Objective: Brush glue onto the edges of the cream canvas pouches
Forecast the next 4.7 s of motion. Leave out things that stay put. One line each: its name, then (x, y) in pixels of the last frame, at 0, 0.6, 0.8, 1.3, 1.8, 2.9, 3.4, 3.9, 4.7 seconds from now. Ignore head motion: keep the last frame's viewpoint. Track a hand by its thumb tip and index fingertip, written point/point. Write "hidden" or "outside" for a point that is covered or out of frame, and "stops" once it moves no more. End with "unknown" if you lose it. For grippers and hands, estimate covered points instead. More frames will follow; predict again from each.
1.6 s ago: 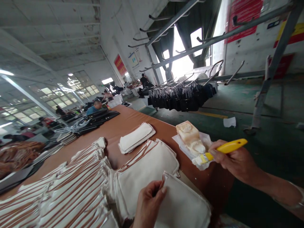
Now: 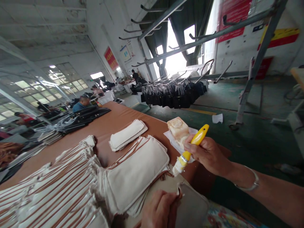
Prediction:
yellow-handled glue brush: (190, 150) (189, 154) (189, 169) (199, 157) (194, 163) (207, 158) (210, 152) (202, 149) (206, 143)
cream canvas pouch with brown trim: (186, 209) (192, 215) (193, 218) outside hidden hidden hidden hidden hidden
cream canvas pouch with brown trim: (138, 171) (138, 171) (138, 171) (138, 171) (138, 171) (144, 164) (150, 164) (180, 186) (189, 197)
left hand: (175, 202)/(177, 200) (182, 206)/(180, 209) (182, 208)/(180, 210) outside unknown
right hand: (186, 145)/(189, 152) (183, 150)/(187, 155) (182, 162)/(188, 166) (191, 147)/(193, 154) (190, 151)/(198, 162) (205, 147)/(204, 153) (210, 142)/(208, 148) (196, 144)/(198, 151) (202, 139)/(202, 146)

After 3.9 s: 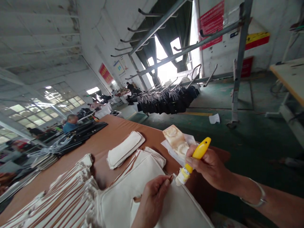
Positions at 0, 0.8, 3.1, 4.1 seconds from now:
yellow-handled glue brush: (193, 161) (197, 154) (197, 147) (171, 172)
cream canvas pouch with brown trim: (173, 208) (185, 219) hidden outside
left hand: (171, 181)/(176, 183) (187, 207)/(181, 210) unknown
right hand: (187, 158)/(190, 164) (193, 150)/(194, 157) (195, 148)/(193, 149) (167, 167)/(171, 171)

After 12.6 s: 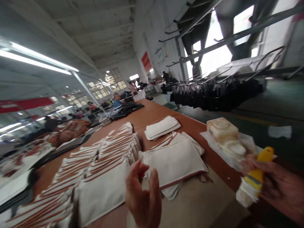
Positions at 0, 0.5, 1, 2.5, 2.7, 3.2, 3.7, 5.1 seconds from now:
yellow-handled glue brush: hidden (276, 175) (285, 173) (285, 170) (285, 159) (252, 138) (253, 145) (224, 151)
cream canvas pouch with brown trim: (174, 162) (168, 164) (162, 162) (193, 205) (193, 195) (194, 188) (197, 191) (213, 210)
left hand: (153, 176)/(142, 165) (185, 174)/(189, 164) (180, 158)/(183, 151) (178, 198)/(181, 194) (177, 176)/(177, 172) (183, 172)/(182, 172) (183, 175)/(185, 175) (200, 179)/(201, 180)

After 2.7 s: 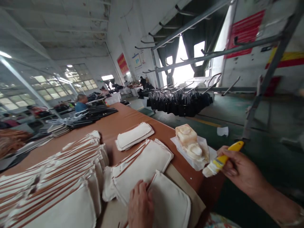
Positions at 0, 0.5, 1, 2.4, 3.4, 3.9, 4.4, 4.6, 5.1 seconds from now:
yellow-handled glue brush: (223, 158) (206, 142) (206, 148) (185, 159) (194, 168) (207, 149) (228, 141) (218, 148) (214, 151)
cream canvas pouch with brown trim: (166, 204) (167, 196) (169, 199) (183, 215) outside (170, 216) (151, 207) (153, 208) (162, 209)
left hand: (148, 191)/(148, 186) (154, 184)/(153, 184) (154, 188)/(156, 188) (168, 190)/(170, 190) (175, 209)/(178, 203) (151, 207)/(161, 199) (131, 200)/(129, 220) (137, 193)/(137, 193) (148, 194)/(149, 197)
right hand: (224, 151)/(223, 157) (201, 143)/(201, 145) (204, 150)/(202, 151) (178, 161)/(178, 163) (187, 162)/(191, 168) (205, 141)/(207, 145) (226, 131)/(226, 136) (216, 140)/(216, 144) (212, 143)/(217, 151)

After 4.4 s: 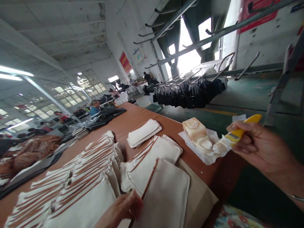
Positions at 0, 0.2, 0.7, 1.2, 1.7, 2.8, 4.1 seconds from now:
yellow-handled glue brush: (236, 135) (225, 143) (221, 146) (221, 153) (202, 151) (196, 147) hidden
cream canvas pouch with brown trim: (164, 196) (165, 196) (171, 194) (166, 191) (174, 193) (195, 204) (181, 214)
left hand: (142, 193)/(143, 209) (148, 186)/(148, 186) (158, 187)/(160, 190) (159, 167)/(156, 165) (166, 171)/(167, 170) (180, 192)/(182, 188) (166, 199)/(167, 201)
right hand: (234, 125)/(234, 130) (223, 135)/(223, 138) (219, 138)/(225, 146) (219, 143)/(227, 154) (201, 144)/(203, 147) (190, 144)/(191, 149) unknown

